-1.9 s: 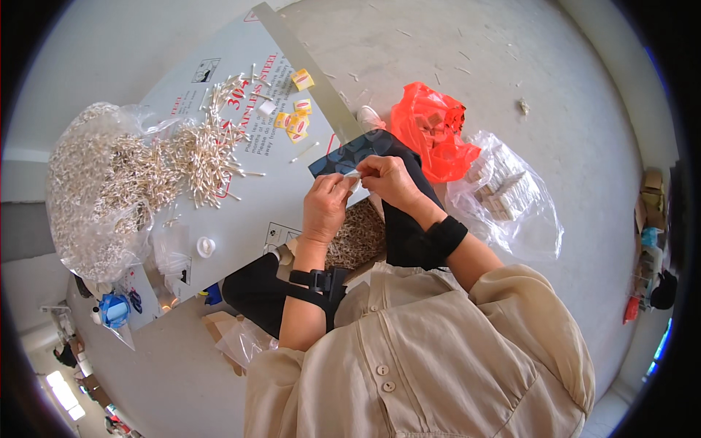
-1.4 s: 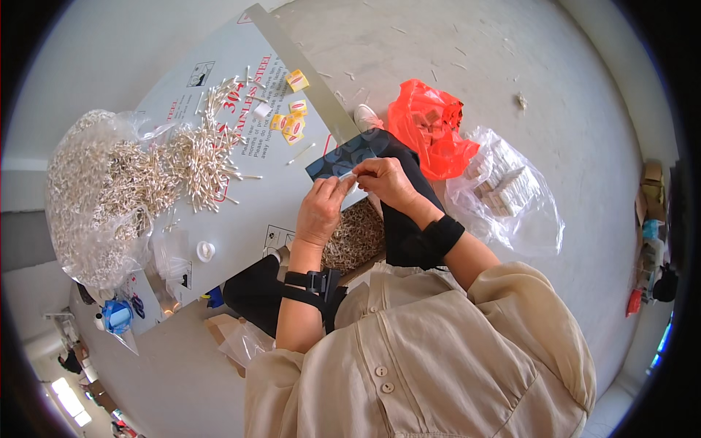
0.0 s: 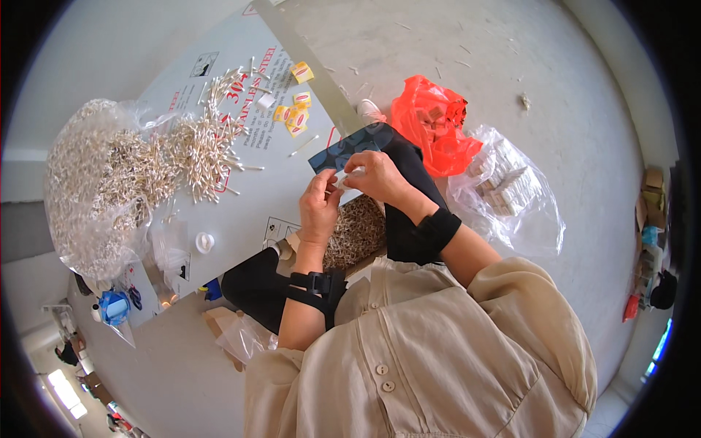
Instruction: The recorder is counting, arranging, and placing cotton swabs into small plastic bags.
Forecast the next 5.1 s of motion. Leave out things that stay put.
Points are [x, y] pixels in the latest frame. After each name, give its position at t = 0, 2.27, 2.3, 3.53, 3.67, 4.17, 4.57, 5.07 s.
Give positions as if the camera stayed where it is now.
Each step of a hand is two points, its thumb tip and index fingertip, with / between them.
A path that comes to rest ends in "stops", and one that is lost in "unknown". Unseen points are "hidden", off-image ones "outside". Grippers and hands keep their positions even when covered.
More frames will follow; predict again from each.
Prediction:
small plastic bag filled with cotton swabs, with a yellow label: [343, 181] [335, 185] [335, 185] [337, 181] [334, 181] [331, 182] [331, 179] [328, 184]
left hand: [338, 190]/[334, 174] [335, 190]/[329, 182] [335, 190]/[329, 182] [330, 197]/[328, 198] [328, 197]/[326, 196] [331, 197]/[330, 188] [336, 193]/[331, 178] [326, 190]/[324, 177]
right hand: [346, 183]/[347, 169] [345, 189]/[341, 180] [345, 189]/[341, 180] [350, 196]/[349, 188] [348, 193]/[350, 186] [341, 194]/[338, 184] [340, 189]/[336, 180] [335, 190]/[328, 177]

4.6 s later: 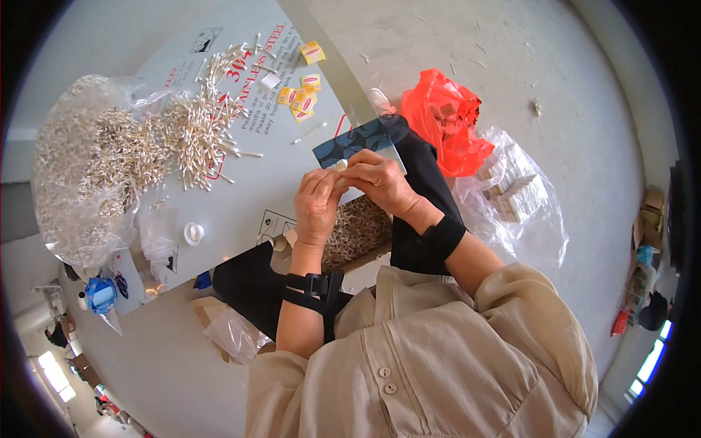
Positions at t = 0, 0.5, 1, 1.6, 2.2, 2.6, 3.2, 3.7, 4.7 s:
small plastic bag filled with cotton swabs, with a yellow label: [338, 172] [335, 177] [335, 176] [332, 174] [328, 160] [333, 172] [326, 168] [333, 219] [331, 232]
left hand: [343, 187]/[339, 171] [332, 184]/[331, 170] [336, 181]/[331, 168] [326, 177]/[321, 172] [324, 179]/[321, 180] [334, 205]/[333, 174] [341, 206]/[341, 167] [317, 213]/[320, 203] [317, 233]/[322, 228]
right hand: [348, 184]/[345, 174] [343, 184]/[336, 170] [342, 182]/[338, 169] [341, 175]/[339, 167] [347, 174]/[351, 169] [350, 204]/[353, 197] [351, 201]/[350, 192] [348, 203]/[353, 198] [341, 229]/[347, 222]

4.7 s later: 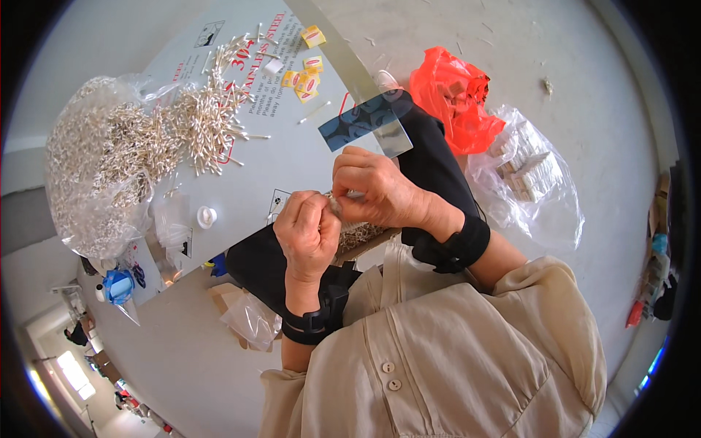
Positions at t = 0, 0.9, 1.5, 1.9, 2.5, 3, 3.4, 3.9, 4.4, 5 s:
small plastic bag filled with cotton swabs, with a yellow label: [334, 205] [353, 193] [343, 199] [346, 209] [354, 215] [352, 208] [343, 187] [344, 184] [343, 189] [338, 188]
left hand: [321, 207]/[325, 201] [327, 210]/[331, 196] [361, 212]/[334, 179] [372, 212]/[348, 185] [385, 218]/[362, 191] [369, 214]/[350, 187] [353, 198]/[331, 168] [343, 193]/[330, 168] [355, 208]/[317, 162] [361, 199]/[337, 167]
right hand: [344, 202]/[350, 194] [355, 165]/[349, 196] [351, 206]/[338, 190] stops

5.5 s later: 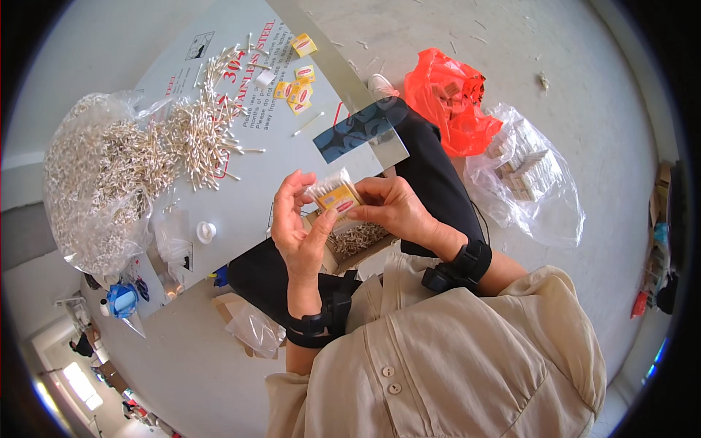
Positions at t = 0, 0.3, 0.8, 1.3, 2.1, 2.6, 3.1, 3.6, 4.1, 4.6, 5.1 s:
small plastic bag filled with cotton swabs, with a yellow label: [335, 195] [338, 205] [348, 188] [350, 180] [354, 178] [353, 179] [372, 172] hidden hidden hidden hidden
small empty clear plastic bag: hidden hidden hidden hidden hidden hidden hidden hidden hidden [189, 217] [209, 215]
left hand: [333, 209]/[303, 173] [341, 195]/[330, 181] [352, 202]/[345, 177] [346, 185]/[343, 172] [347, 183]/[345, 171] [341, 178]/[338, 177] [342, 169]/[338, 175] [249, 207]/[250, 211] [212, 229]/[209, 232] [196, 220]/[191, 221] [217, 226]/[213, 226]
right hand: [347, 214]/[344, 201] [349, 221]/[347, 208] [357, 170]/[349, 172] [362, 173]/[349, 171] [368, 183]/[355, 168] [363, 174]/[363, 169] [388, 158]/[394, 156] [451, 113]/[451, 107] [367, 170]/[366, 168] [367, 189]/[367, 186] [308, 210]/[308, 209]

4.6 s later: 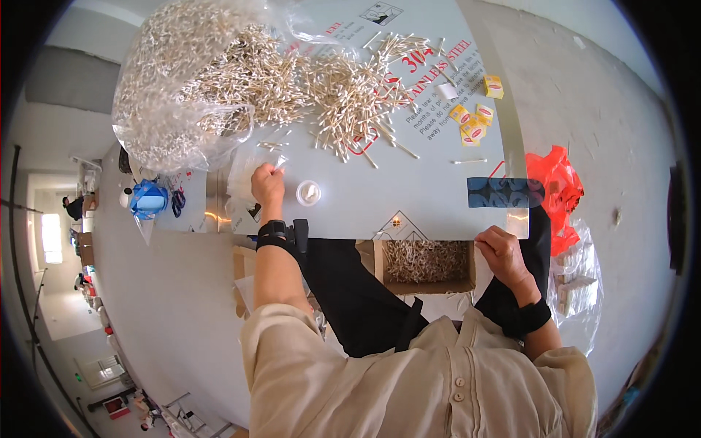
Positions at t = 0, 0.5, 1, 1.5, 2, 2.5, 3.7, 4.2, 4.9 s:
small empty clear plastic bag: [274, 164] [322, 183] [441, 245] [461, 248] [459, 254] [501, 233] [529, 176] [532, 182] [528, 183]
left hand: [280, 171]/[274, 169] [324, 197]/[322, 196] [308, 186]/[304, 186] [334, 191]/[327, 194] [452, 252]/[450, 255] [495, 236]/[491, 238] [518, 170]/[521, 168] [525, 170]/[532, 168] [516, 172]/[523, 172]
right hand: [480, 244]/[481, 242] [434, 238]/[429, 236] [452, 241]/[447, 246] [472, 243]/[469, 246] [468, 248]/[469, 251] [504, 237]/[499, 246] [525, 185]/[523, 188] [527, 191]/[522, 192] [519, 197]/[516, 198]

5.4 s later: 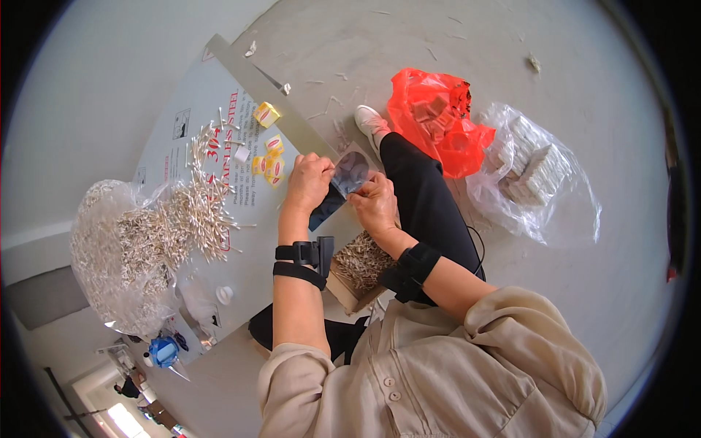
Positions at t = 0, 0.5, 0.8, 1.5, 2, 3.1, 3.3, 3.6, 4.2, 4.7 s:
small empty clear plastic bag: [350, 171] [370, 165] [359, 169] stops
small bunch of cotton swabs: hidden hidden hidden [227, 231] [232, 226] [292, 216] [285, 220] stops
left hand: [333, 171]/[331, 170] [335, 170]/[330, 168] [254, 214]/[249, 210] [238, 242]/[225, 233] [245, 238]/[232, 224] [259, 241]/[254, 229] [266, 224]/[263, 211] [277, 227]/[268, 208] [286, 242]/[279, 242] [257, 226]/[250, 223]
right hand: [349, 198]/[356, 196] [365, 187]/[376, 193] [352, 205]/[355, 198] [274, 180]/[274, 171] [241, 221]/[237, 214] [315, 209]/[311, 206] [311, 219]/[308, 215] [305, 222]/[298, 216] [301, 216]/[287, 209] [304, 216]/[289, 208]

